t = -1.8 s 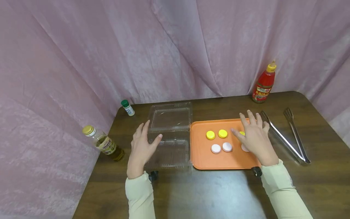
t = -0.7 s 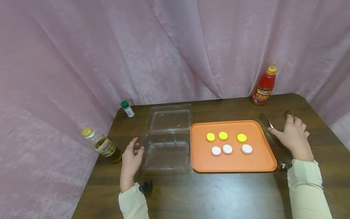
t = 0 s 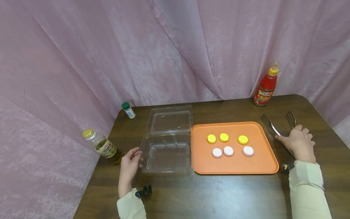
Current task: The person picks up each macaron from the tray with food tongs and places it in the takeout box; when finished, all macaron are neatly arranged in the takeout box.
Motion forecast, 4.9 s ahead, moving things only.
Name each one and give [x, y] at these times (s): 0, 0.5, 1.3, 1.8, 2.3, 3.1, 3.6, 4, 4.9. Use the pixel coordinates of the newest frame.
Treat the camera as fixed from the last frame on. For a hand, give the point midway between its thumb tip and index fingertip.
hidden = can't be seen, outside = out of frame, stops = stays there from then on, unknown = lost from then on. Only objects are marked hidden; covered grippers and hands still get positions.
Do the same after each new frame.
metal food tongs: [287, 133] [288, 132] [279, 131] [275, 136] [272, 138] [265, 136] [259, 137] [254, 138] [233, 137]
yellow macaron: [243, 139] [243, 139] [243, 139] [243, 139] [243, 139] [236, 139] [231, 138] [227, 137] [211, 132]
right hand: [286, 134] [286, 134] [274, 133] [270, 139] [267, 141] [260, 138] [255, 138] [250, 137] [234, 135]

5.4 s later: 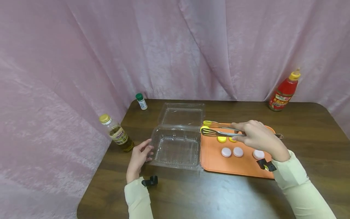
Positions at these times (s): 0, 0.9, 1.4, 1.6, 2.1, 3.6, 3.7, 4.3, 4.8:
metal food tongs: [241, 132] [208, 131] [195, 135] [193, 136] [192, 137] [213, 135] [217, 135] [237, 137] [252, 141]
yellow macaron: [205, 130] [178, 132] [170, 138] [169, 141] stops
right hand: [229, 132] [199, 130] [188, 137] [186, 139] [185, 140] [202, 137] [207, 139] [225, 138] [240, 142]

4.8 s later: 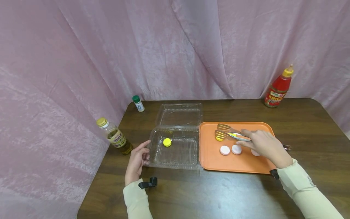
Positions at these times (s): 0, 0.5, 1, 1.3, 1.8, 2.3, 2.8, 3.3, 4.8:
metal food tongs: [248, 139] [259, 140] [260, 140] [261, 141] [261, 138] [256, 135] [250, 132] [243, 129] [205, 136]
yellow macaron: [231, 136] [231, 136] [231, 136] [232, 135] [230, 132] [225, 129] [219, 128] [209, 125] [178, 139]
right hand: [237, 140] [246, 140] [248, 141] [248, 141] [248, 138] [243, 136] [237, 132] [229, 128] [195, 139]

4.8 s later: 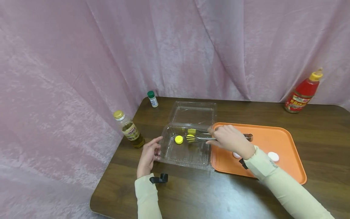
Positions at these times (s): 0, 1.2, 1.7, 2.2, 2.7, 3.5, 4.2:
metal food tongs: [218, 137] [217, 137] [230, 137] [242, 138] [254, 140] [264, 144] [264, 145]
right hand: [208, 139] [207, 139] [217, 136] [227, 135] [240, 136] [250, 143] [251, 144]

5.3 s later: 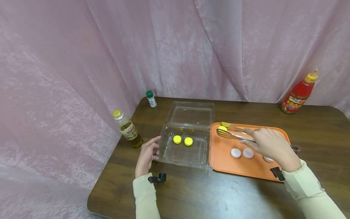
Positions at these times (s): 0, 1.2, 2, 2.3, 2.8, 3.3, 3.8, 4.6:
metal food tongs: [255, 137] [220, 138] [204, 148] [200, 150] [199, 152] [204, 149] [212, 143] [246, 143]
yellow macaron: [223, 130] [189, 135] [177, 146] [174, 149] [173, 152] stops
right hand: [240, 138] [207, 138] [193, 149] [190, 152] [189, 153] [193, 150] [202, 144] [232, 143]

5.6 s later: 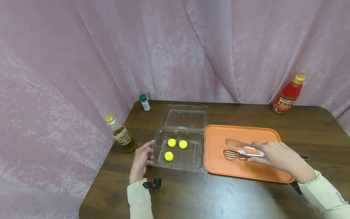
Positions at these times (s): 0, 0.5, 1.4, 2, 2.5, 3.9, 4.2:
metal food tongs: [265, 153] [265, 153] [263, 154] [259, 150] [256, 142] [218, 145] [211, 148]
pale pink macaron: [230, 155] [230, 155] [229, 155] [224, 150] [219, 142] [187, 150] [182, 155]
right hand: [248, 154] [249, 155] [248, 157] [242, 154] [242, 147] [205, 149] [201, 152]

